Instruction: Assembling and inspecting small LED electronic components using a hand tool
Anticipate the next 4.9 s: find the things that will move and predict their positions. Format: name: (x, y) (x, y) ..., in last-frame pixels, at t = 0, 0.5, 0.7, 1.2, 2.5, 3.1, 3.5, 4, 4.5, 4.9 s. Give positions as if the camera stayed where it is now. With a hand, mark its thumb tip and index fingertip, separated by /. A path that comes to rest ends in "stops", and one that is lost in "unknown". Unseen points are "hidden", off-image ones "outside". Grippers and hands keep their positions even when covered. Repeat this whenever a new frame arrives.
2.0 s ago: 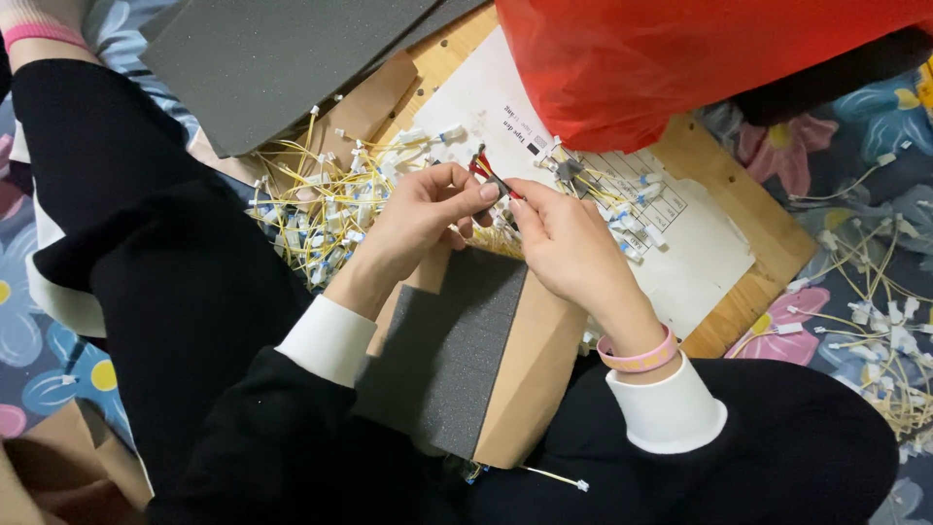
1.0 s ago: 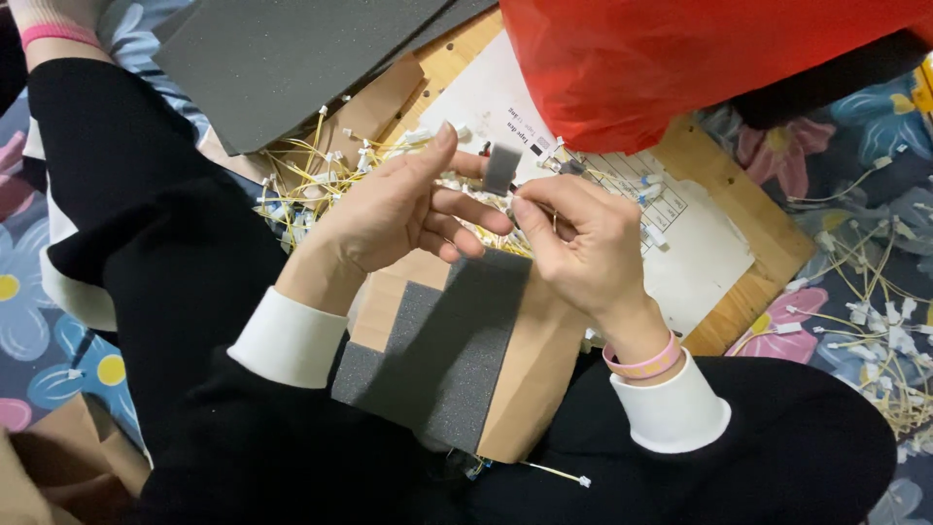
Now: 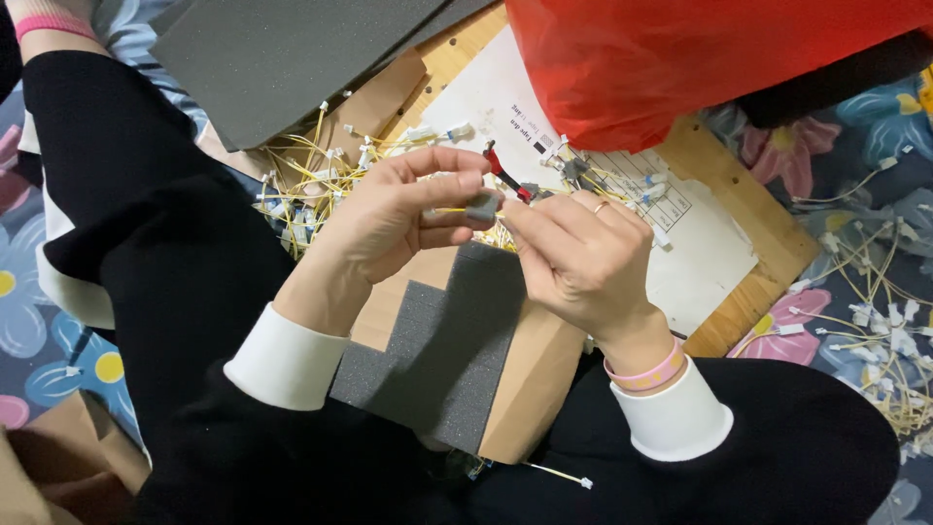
yellow wire with white connectors: (496, 211) (513, 216) (521, 225) (546, 195) hidden hidden hidden hidden hidden hidden
small grey foam strip: (483, 207) (502, 215) (505, 224) (530, 192) hidden hidden hidden hidden hidden hidden
small grey foam strip: hidden hidden hidden hidden hidden (370, 359) (372, 307) (496, 189) (498, 186) (500, 176)
left hand: (471, 174)/(481, 164) (497, 205)/(516, 173) (504, 257)/(522, 200) (502, 196)/(512, 153) (384, 330)/(379, 293) (371, 368)/(347, 353) (382, 337)/(363, 321) (489, 200)/(474, 210) (500, 180)/(476, 203) (485, 196)/(479, 236)
right hand: (513, 207)/(500, 214) (524, 227)/(521, 225) (538, 230)/(524, 239) (554, 206)/(546, 209) (503, 196)/(500, 175) (505, 193)/(506, 172) (504, 196)/(504, 180) (513, 202)/(505, 189) (512, 204)/(501, 190) (521, 186)/(515, 191)

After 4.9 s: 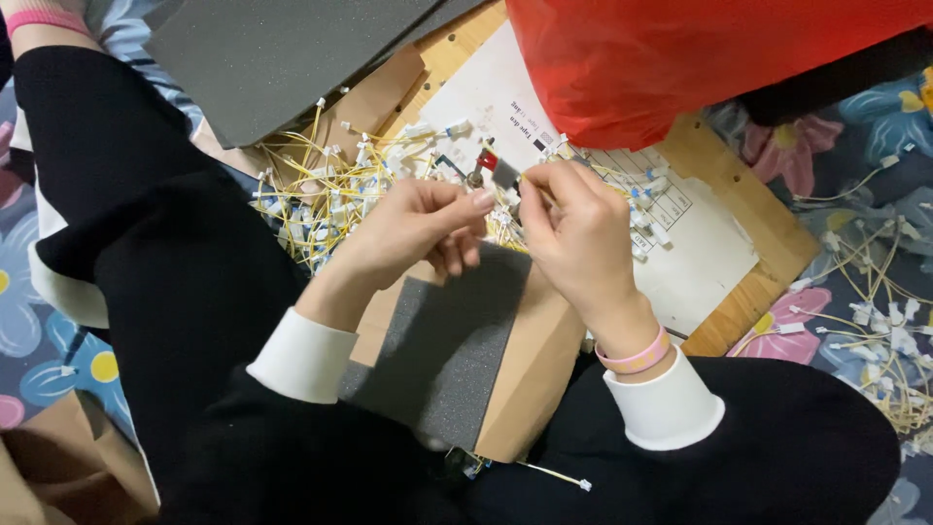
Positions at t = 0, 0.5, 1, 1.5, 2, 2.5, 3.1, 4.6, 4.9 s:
yellow wire with white connectors: (522, 179) (516, 202) (502, 204) (520, 220) (513, 220) (569, 178) hidden hidden hidden
small grey foam strip: (503, 174) (499, 202) (489, 196) (504, 217) (533, 191) (557, 170) hidden hidden hidden
yellow wire with white connectors: hidden hidden hidden hidden hidden hidden (464, 139) (510, 162) (510, 160)
left hand: (488, 194)/(482, 233) (486, 181)/(502, 183) (435, 131)/(478, 154) (505, 249)/(516, 195) (493, 223)/(505, 207) (422, 191)/(417, 182) (461, 158)/(461, 132) (369, 375)/(348, 343) (371, 376)/(344, 362)
right hand: (524, 184)/(518, 188) (519, 198)/(508, 208) (509, 209)/(495, 217) (536, 220)/(530, 228) (530, 224)/(519, 225) (580, 188)/(570, 157) (476, 217)/(460, 190) (518, 181)/(504, 158) (513, 179)/(499, 152)

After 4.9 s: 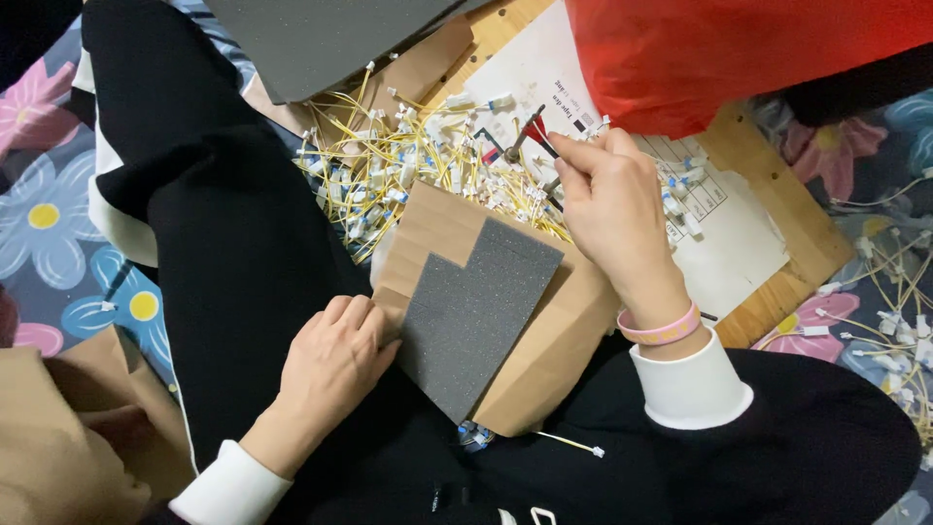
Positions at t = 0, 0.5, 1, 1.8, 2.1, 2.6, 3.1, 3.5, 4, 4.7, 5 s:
yellow wire with white connectors: (558, 146) (552, 167) (551, 157) (579, 153) (566, 164) (555, 172) (550, 185) (565, 182) (564, 206) hidden hidden
small grey foam strip: hidden (483, 219) (546, 167) (555, 158) (552, 155) (543, 168) (536, 184) (552, 177) (547, 202) hidden hidden
left hand: (396, 348)/(372, 331) (483, 235)/(470, 232) (543, 172)/(526, 178) (532, 162)/(542, 211) (518, 92)/(552, 143) (525, 131)/(537, 127) (522, 137)/(533, 128) (552, 157)/(562, 133) (553, 215)/(576, 173) (417, 133)/(415, 132) (405, 133)/(396, 130)
right hand: (560, 164)/(547, 137) (563, 180)/(547, 156) (566, 186)/(550, 165) (585, 162)/(580, 156) (573, 171)/(567, 170) (572, 166)/(563, 172) (562, 169)/(552, 180) (565, 188)/(562, 191) (573, 216)/(553, 213) (641, 160)/(637, 130) (608, 159)/(591, 135)

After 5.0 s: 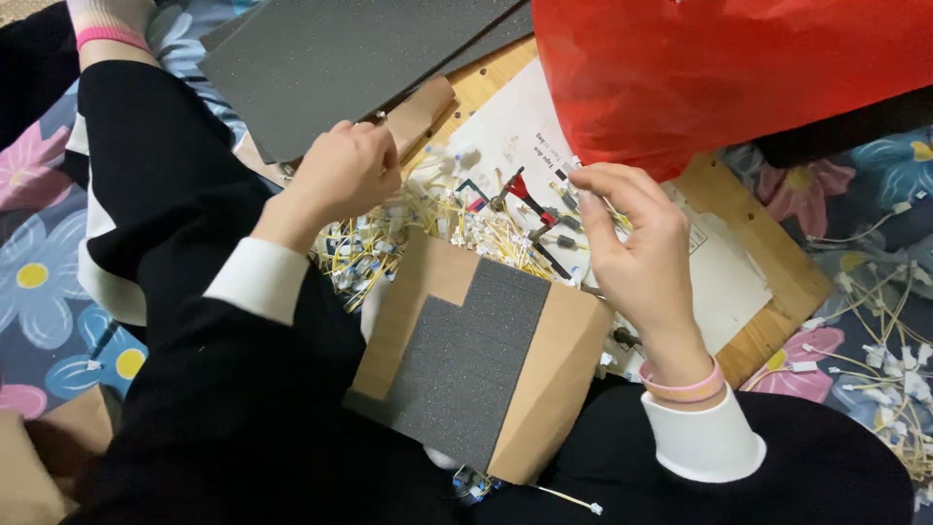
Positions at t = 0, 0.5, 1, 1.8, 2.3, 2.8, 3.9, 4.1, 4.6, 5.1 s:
yellow wire with white connectors: hidden (499, 193) (514, 173) (535, 199) (539, 200) (539, 201) (542, 203) (547, 206) (545, 208) (535, 215)
small grey foam strip: hidden hidden hidden hidden (461, 268) (525, 207) (533, 202) (531, 202) (538, 182) (522, 212)
left hand: (392, 172)/(383, 170) (499, 192)/(504, 183) (514, 153)/(514, 158) (443, 328)/(419, 312) (472, 293)/(445, 279) (516, 210)/(500, 220) (538, 195)/(512, 219) (533, 208)/(504, 232) (476, 138)/(521, 189) (532, 227)/(526, 179)
right hand: (585, 201)/(566, 180) (509, 233)/(503, 170) (536, 206)/(533, 168) (536, 218)/(538, 191) (543, 215)/(535, 201) (547, 223)/(533, 206) (547, 225)/(532, 208) (551, 223)/(548, 210) (549, 212)/(541, 214) (552, 216)/(542, 220)

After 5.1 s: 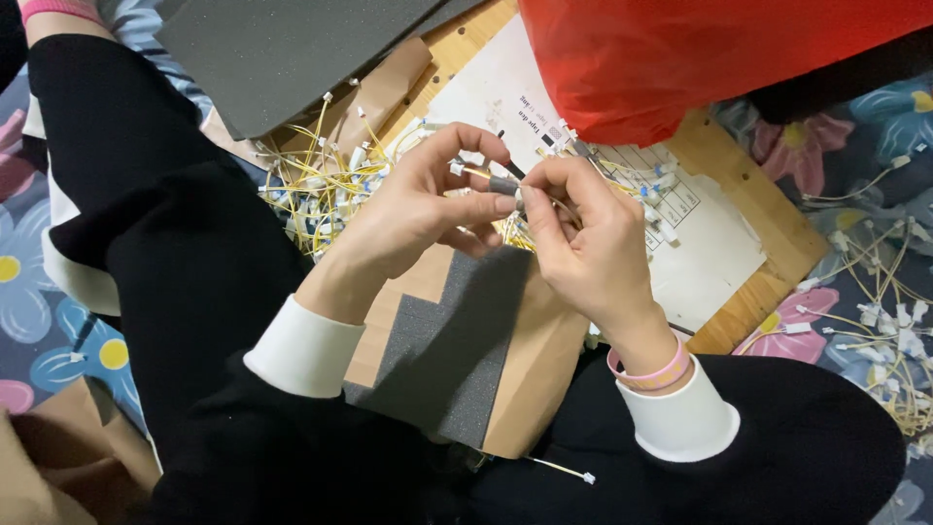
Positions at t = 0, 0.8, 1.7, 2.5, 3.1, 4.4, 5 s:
yellow wire with white connectors: (513, 188) (520, 206) (589, 218) (589, 218) hidden hidden hidden
small grey foam strip: (503, 187) (506, 206) (562, 212) (562, 212) hidden hidden hidden
small grey foam strip: hidden hidden hidden hidden hidden (462, 266) (502, 197)
left hand: (513, 202)/(506, 151) (501, 232)/(507, 180) (519, 216)/(506, 212) (523, 231)/(513, 220) (487, 138)/(482, 144) (479, 282)/(448, 266) (499, 205)/(480, 202)
right hand: (533, 188)/(522, 193) (532, 212)/(522, 214) (610, 171)/(608, 147) (610, 155)/(592, 136) (526, 183)/(514, 164) (521, 192)/(515, 169) (525, 201)/(520, 184)

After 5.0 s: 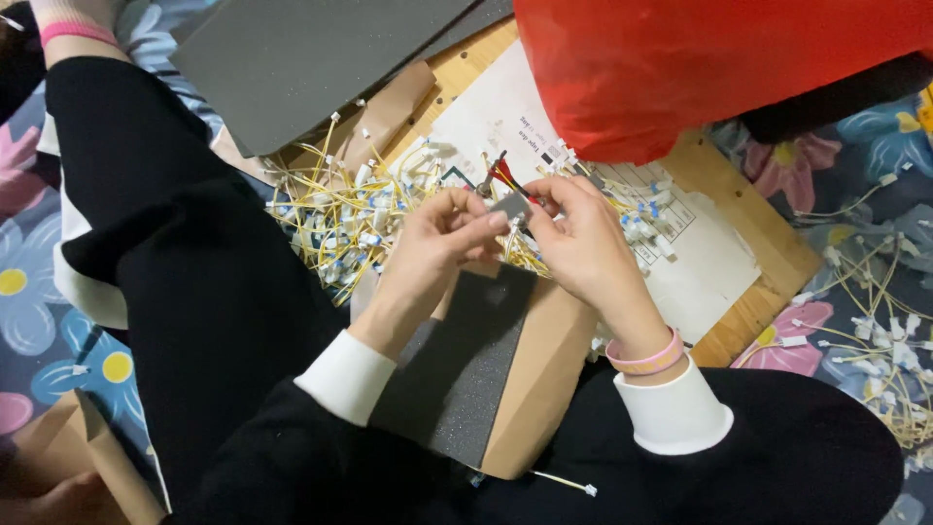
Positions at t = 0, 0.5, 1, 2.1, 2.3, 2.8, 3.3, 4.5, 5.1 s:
yellow wire with white connectors: (522, 191) (523, 190) (522, 188) (528, 191) (528, 204) (515, 210) (529, 234) (540, 215) hidden
small grey foam strip: (509, 209) (506, 199) (505, 195) (514, 187) (512, 193) (501, 199) (515, 233) hidden hidden
left hand: (506, 216)/(487, 213) (504, 206)/(482, 209) (496, 201)/(479, 204) (467, 153)/(517, 197) (489, 176)/(517, 196) (474, 194)/(491, 169) (521, 256)/(536, 194) (516, 228)/(545, 204) (507, 217)/(510, 193)
right hand: (530, 212)/(525, 196) (529, 210)/(526, 195) (532, 206)/(526, 194) (531, 193)/(530, 191) (536, 212)/(528, 213) (529, 211)/(518, 215) (534, 234)/(536, 249) (542, 227)/(530, 234) (565, 188)/(557, 155)

